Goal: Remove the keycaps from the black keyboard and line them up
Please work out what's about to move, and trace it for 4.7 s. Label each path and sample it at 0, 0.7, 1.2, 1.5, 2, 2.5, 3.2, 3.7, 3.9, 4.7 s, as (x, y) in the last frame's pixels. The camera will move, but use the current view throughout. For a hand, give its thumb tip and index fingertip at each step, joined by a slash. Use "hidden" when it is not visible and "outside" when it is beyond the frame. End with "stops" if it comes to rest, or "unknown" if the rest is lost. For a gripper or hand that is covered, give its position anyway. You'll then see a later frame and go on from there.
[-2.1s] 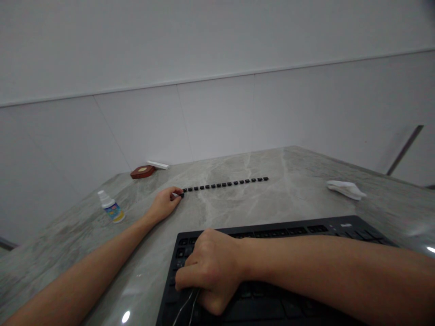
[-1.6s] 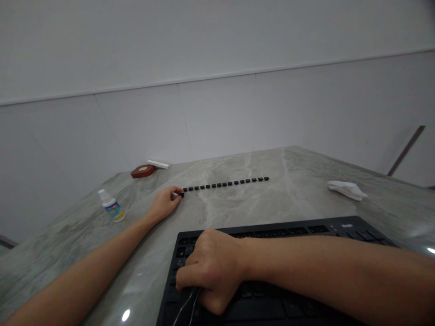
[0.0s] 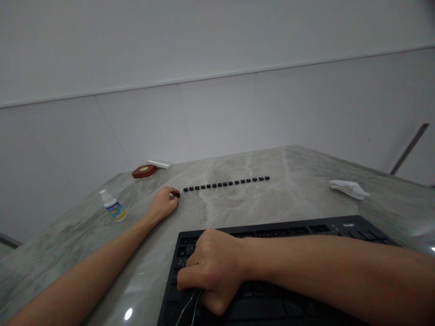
black keycap puller: (190, 308) (169, 316) (175, 294) (177, 288) (187, 213) (191, 283) (187, 292) (196, 291) (206, 275) (207, 293)
left hand: (174, 198)/(180, 194) (174, 198)/(179, 194) (173, 198)/(179, 194) (172, 199)/(177, 194) (188, 207)/(191, 207) (192, 235)/(201, 228) (184, 262)/(181, 256) (183, 260)/(175, 253) (183, 255)/(175, 251) (186, 256)/(179, 250)
right hand: (197, 300)/(184, 288) outside (178, 317)/(185, 313) (181, 308)/(192, 307) (195, 231)/(192, 223) (212, 266)/(195, 262) (210, 263)/(192, 264) (207, 267)/(190, 260) (202, 266)/(195, 257) (204, 264)/(189, 258)

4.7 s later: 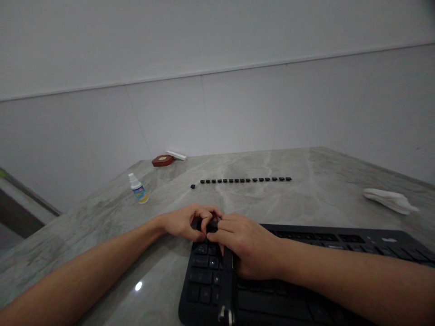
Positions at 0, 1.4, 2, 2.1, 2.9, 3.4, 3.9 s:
black keycap puller: (227, 281) (215, 279) (213, 225) (213, 226) (209, 222) (210, 224) (207, 229)
left hand: (207, 243)/(201, 236) (206, 243)/(204, 237) (214, 238)/(216, 235) (214, 238)/(216, 234) stops
right hand: (224, 254)/(210, 246) (223, 242)/(208, 252) (217, 237)/(206, 228) (218, 237)/(207, 230) (216, 236)/(206, 229) (217, 237)/(205, 226) (218, 238)/(205, 230)

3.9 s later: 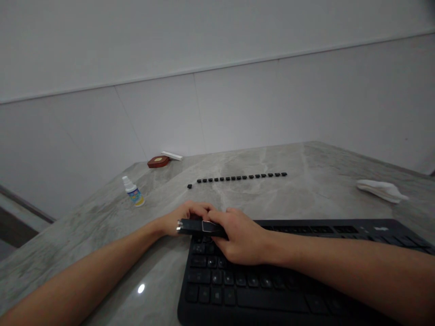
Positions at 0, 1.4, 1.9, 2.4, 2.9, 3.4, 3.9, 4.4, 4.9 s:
black keycap puller: (204, 228) (206, 218) (208, 210) (201, 229) (199, 235) (198, 242) (194, 252) (204, 221) (219, 198)
right hand: (215, 237)/(202, 230) (214, 234)/(199, 230) (212, 233)/(208, 233) (213, 236)/(202, 237) (215, 241)/(208, 240) (216, 247)/(208, 244) (218, 249)/(193, 236) (214, 237)/(202, 235) (226, 215)/(223, 218)

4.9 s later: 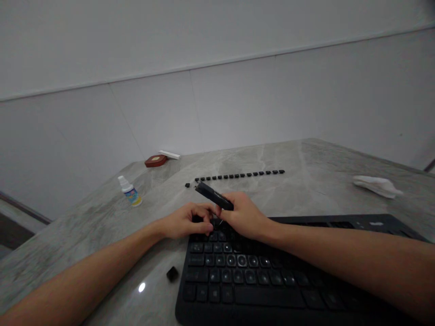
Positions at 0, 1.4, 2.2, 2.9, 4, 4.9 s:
black keycap: (172, 273) (172, 273) (172, 273) (172, 273) (189, 200) hidden
left hand: (214, 229)/(206, 237) (198, 198)/(198, 201) (197, 196)/(196, 194) (195, 199)/(195, 206) (192, 203)/(193, 203) (192, 179)/(192, 180)

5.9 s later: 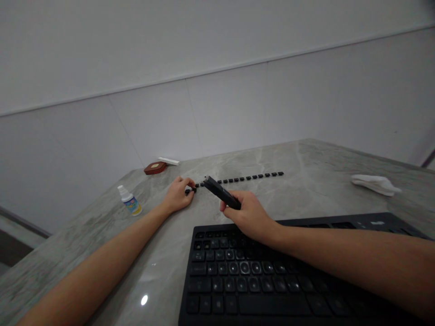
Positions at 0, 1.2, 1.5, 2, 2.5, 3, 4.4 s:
black keycap puller: (222, 193) (221, 193) (221, 193) (222, 194) (210, 220) (205, 243) (205, 237)
left hand: (191, 192)/(194, 187) (190, 192)/(195, 189) (190, 192)/(195, 189) (186, 192)/(193, 188) (205, 224)/(213, 224) (212, 245)/(217, 245) (210, 235)/(211, 237)
right hand: (226, 211)/(222, 213) (226, 212)/(221, 214) (226, 211)/(221, 214) (226, 211)/(221, 213) (221, 234)/(218, 238) (222, 244)/(215, 244) (222, 243)/(218, 249)

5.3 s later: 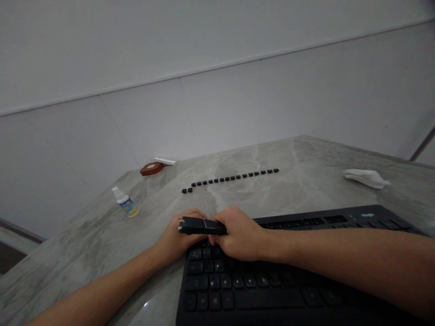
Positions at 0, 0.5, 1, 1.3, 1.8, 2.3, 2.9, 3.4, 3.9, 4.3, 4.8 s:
black keycap puller: (203, 226) (204, 217) (204, 220) (204, 219) (203, 226) (204, 216) (204, 212) (198, 234) (196, 252) (199, 233) (209, 204)
left hand: (211, 230)/(209, 233) (211, 231)/(212, 229) (213, 231)/(209, 229) (212, 230)/(209, 227) (209, 229)/(208, 231) (211, 247)/(218, 249) (214, 244)/(214, 257) (214, 243)/(222, 237) (212, 249)/(219, 258) (212, 244)/(215, 254) (213, 243)/(227, 238)
right hand: (218, 240)/(212, 247) (216, 233)/(210, 242) (212, 235)/(213, 242) (212, 236)/(212, 242) (215, 237)/(212, 244) (215, 233)/(211, 237) (214, 233)/(211, 237) (215, 242)/(210, 250) (215, 249)/(209, 253) (215, 242)/(213, 249) (220, 227)/(213, 232)

